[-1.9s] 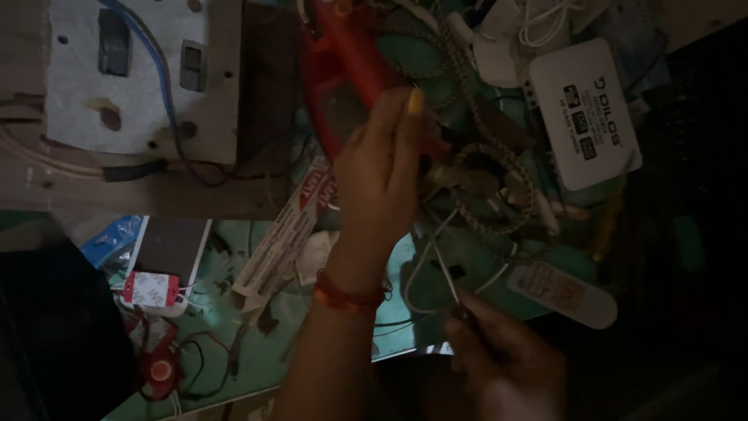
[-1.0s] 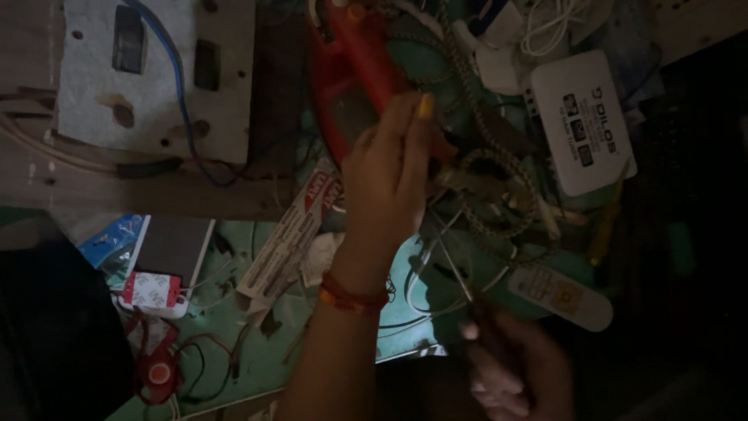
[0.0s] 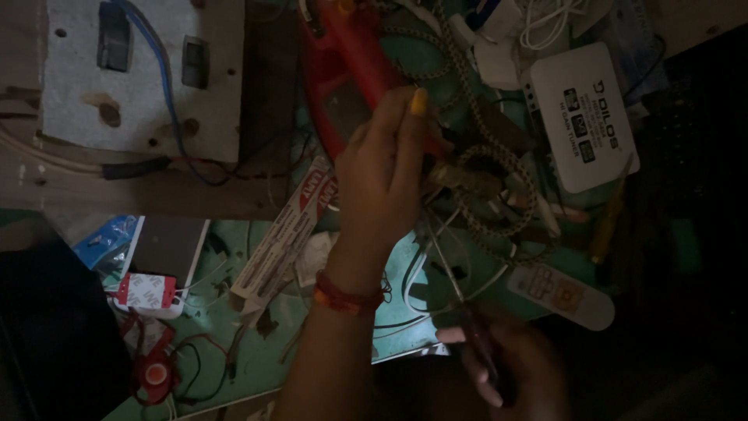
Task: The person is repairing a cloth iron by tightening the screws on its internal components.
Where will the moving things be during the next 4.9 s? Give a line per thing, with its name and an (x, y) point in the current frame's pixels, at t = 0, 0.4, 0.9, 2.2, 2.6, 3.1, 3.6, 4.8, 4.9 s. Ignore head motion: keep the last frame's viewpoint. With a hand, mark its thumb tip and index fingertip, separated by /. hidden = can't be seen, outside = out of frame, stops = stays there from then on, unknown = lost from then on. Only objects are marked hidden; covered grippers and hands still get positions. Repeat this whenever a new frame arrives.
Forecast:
red clothes iron: (360, 82) (363, 84) (364, 83) (362, 84) (362, 86) (364, 84) (376, 91) (399, 85) (395, 84)
left hand: (412, 109)/(428, 99) (417, 109)/(433, 98) (418, 106)/(434, 99) (416, 110)/(432, 97) (416, 113)/(432, 94) (419, 107)/(435, 99) (400, 113)/(373, 63) (471, 136)/(355, 44) (463, 131)/(364, 38)
right hand: (505, 318)/(473, 312) (483, 321)/(484, 309) (455, 329)/(476, 304) (495, 319)/(456, 305) (473, 317)/(462, 301) (470, 314)/(474, 295) (487, 318)/(453, 311) (498, 301)/(464, 322) (497, 304)/(465, 314)

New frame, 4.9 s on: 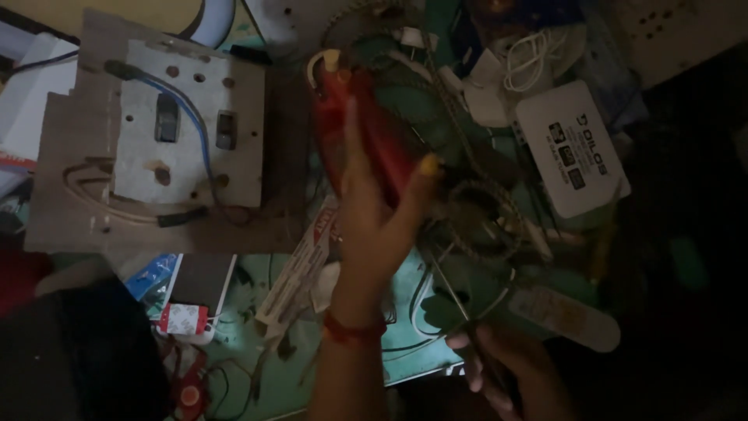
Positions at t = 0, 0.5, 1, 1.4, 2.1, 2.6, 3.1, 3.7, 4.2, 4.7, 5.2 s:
screwdriver with dark red handle: (470, 324) (464, 327) (457, 322) (456, 321) (451, 319) (439, 323) (462, 316) (454, 319) (449, 321) (457, 316) (445, 310)
red clothes iron: (370, 140) (358, 134) (350, 131) (352, 129) (347, 128) (345, 127) (346, 129) (345, 129) (345, 128) (342, 122) (347, 120)
left hand: (427, 173)/(345, 108) (410, 162)/(405, 125) (402, 159)/(404, 128) (404, 158)/(403, 127) (400, 157)/(399, 122) (398, 156)/(398, 126) (399, 158)/(398, 126) (398, 158)/(400, 127) (396, 157)/(398, 126) stops
right hand: (491, 321)/(463, 332) (483, 332)/(451, 340) (457, 323)/(456, 333) (451, 339)/(461, 328) (472, 328)/(438, 312) (432, 336)/(430, 341) (491, 326)/(460, 311) (473, 330)/(444, 332) (446, 348)/(455, 324) (483, 327)/(443, 314) (447, 328)/(443, 303)

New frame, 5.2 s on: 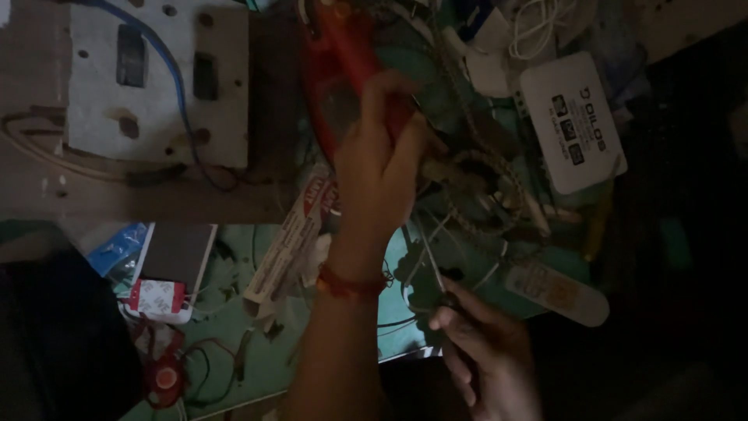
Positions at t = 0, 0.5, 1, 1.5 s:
screwdriver with dark red handle: (445, 294) (448, 285) (486, 321) hidden
left hand: (411, 118)/(413, 85) (414, 115)/(413, 80) (418, 118)/(408, 69) (399, 126)/(298, 75)
right hand: (449, 313)/(443, 287) (452, 318)/(455, 292) (517, 366)/(495, 330) (573, 206)/(589, 163)

